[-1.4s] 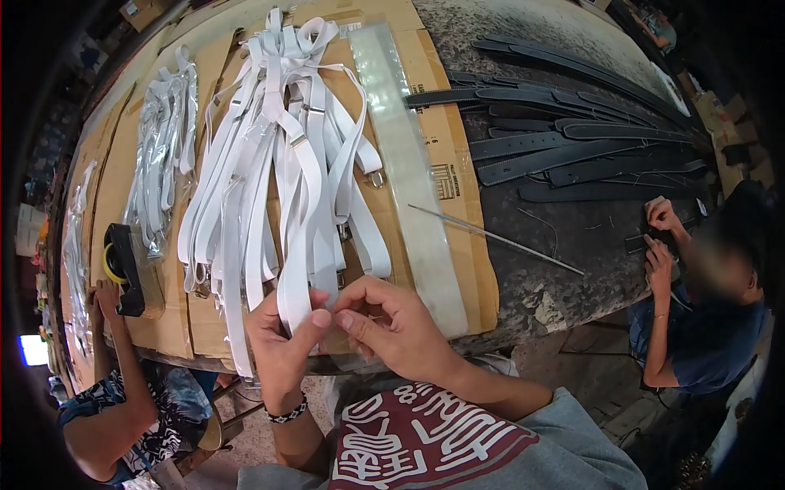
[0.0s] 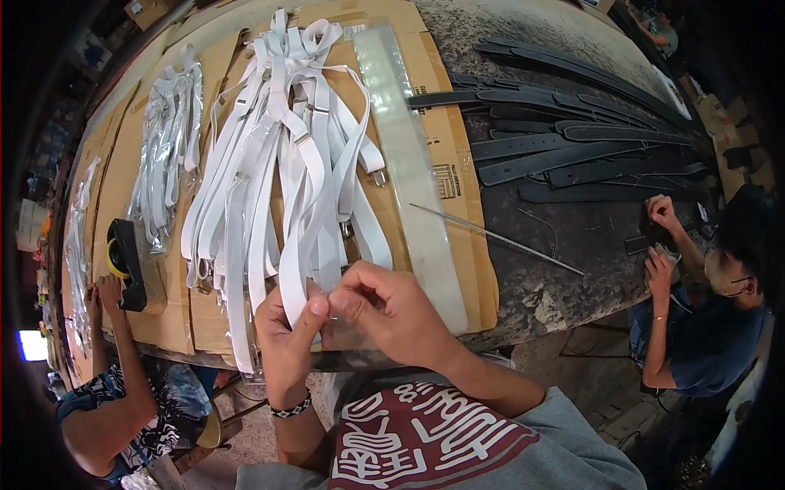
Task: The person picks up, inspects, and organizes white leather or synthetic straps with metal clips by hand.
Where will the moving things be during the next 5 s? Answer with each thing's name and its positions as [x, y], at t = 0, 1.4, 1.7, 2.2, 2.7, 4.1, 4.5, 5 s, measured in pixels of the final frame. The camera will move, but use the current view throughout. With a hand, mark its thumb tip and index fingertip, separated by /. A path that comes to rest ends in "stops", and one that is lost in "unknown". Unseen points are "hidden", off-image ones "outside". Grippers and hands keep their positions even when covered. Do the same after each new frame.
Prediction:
white suspenders with metal clips: [307, 165] [295, 171] [298, 169] [300, 165] [303, 165] [289, 171] [302, 173] [327, 191]
clear plastic sleeve: [337, 321] [350, 340] [346, 341] [349, 343] [359, 346] [360, 353] [375, 350] [411, 354]
left hand: [317, 298]/[322, 299] [277, 253]/[295, 228] [289, 249]/[300, 222] [310, 257]/[320, 235] [313, 267]/[319, 233] [298, 235]/[322, 234] [247, 177]/[249, 183] [281, 152]/[265, 176]
right hand: [334, 297]/[341, 302] [351, 324]/[357, 326] [346, 330]/[351, 329] [343, 331]/[346, 314] [352, 332]/[361, 330] [341, 319]/[336, 319] [361, 296]/[353, 299] [402, 308]/[389, 308]

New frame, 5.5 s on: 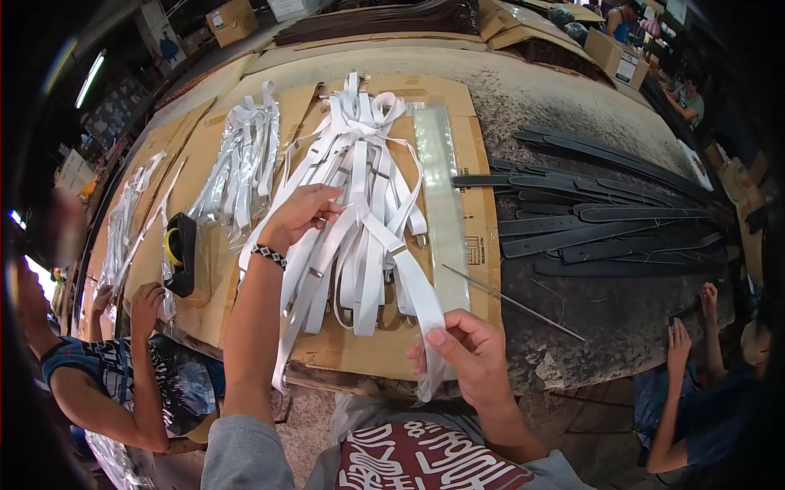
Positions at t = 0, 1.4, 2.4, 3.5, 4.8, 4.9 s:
white suspenders with metal clips: [394, 249] [237, 211] [160, 175] hidden [51, 338] [56, 328]
clear plastic sleeve: [430, 370] [351, 373] [304, 360] [103, 437] [141, 417] [132, 412]
left hand: [342, 194]/[343, 200] [111, 68]/[141, 32] unknown
right hand: [434, 332]/[425, 334] [326, 342]/[325, 328] [269, 331]/[269, 318] unknown

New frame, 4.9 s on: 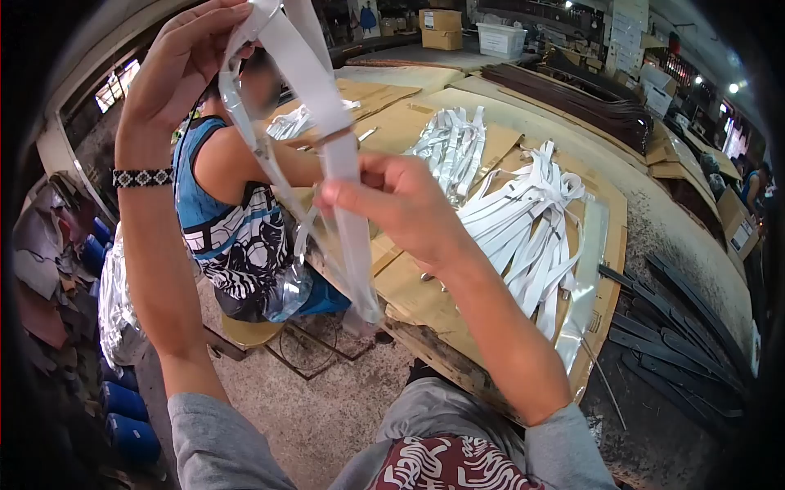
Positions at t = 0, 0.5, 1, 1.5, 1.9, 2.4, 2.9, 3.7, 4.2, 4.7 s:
white suspenders with metal clips: [334, 132] [344, 170] [381, 153] [375, 172] [377, 174] [376, 174] [392, 179] [401, 178] [409, 180] [404, 192]
clear plastic sleeve: [355, 260] [363, 265] [392, 259] [393, 278] [394, 278] [402, 292] [407, 285] [411, 281] [418, 269] [417, 281]
left hand: [224, 14]/[252, 2] [283, 49]/[304, 45] [329, 80]/[345, 70] [324, 64]/[339, 58] [333, 67]/[344, 59] [331, 67]/[341, 62] [347, 83]/[356, 70] [351, 84]/[361, 75] [375, 101]/[386, 93] [373, 108]/[381, 97]
right hand: [330, 192]/[324, 189] [340, 203]/[337, 197] [378, 180]/[370, 186] [376, 215]/[368, 214] [390, 224]/[373, 221] [393, 244]/[384, 236] [396, 227]/[390, 220] [408, 213]/[394, 215] [419, 187]/[404, 192] [405, 208]/[394, 206]

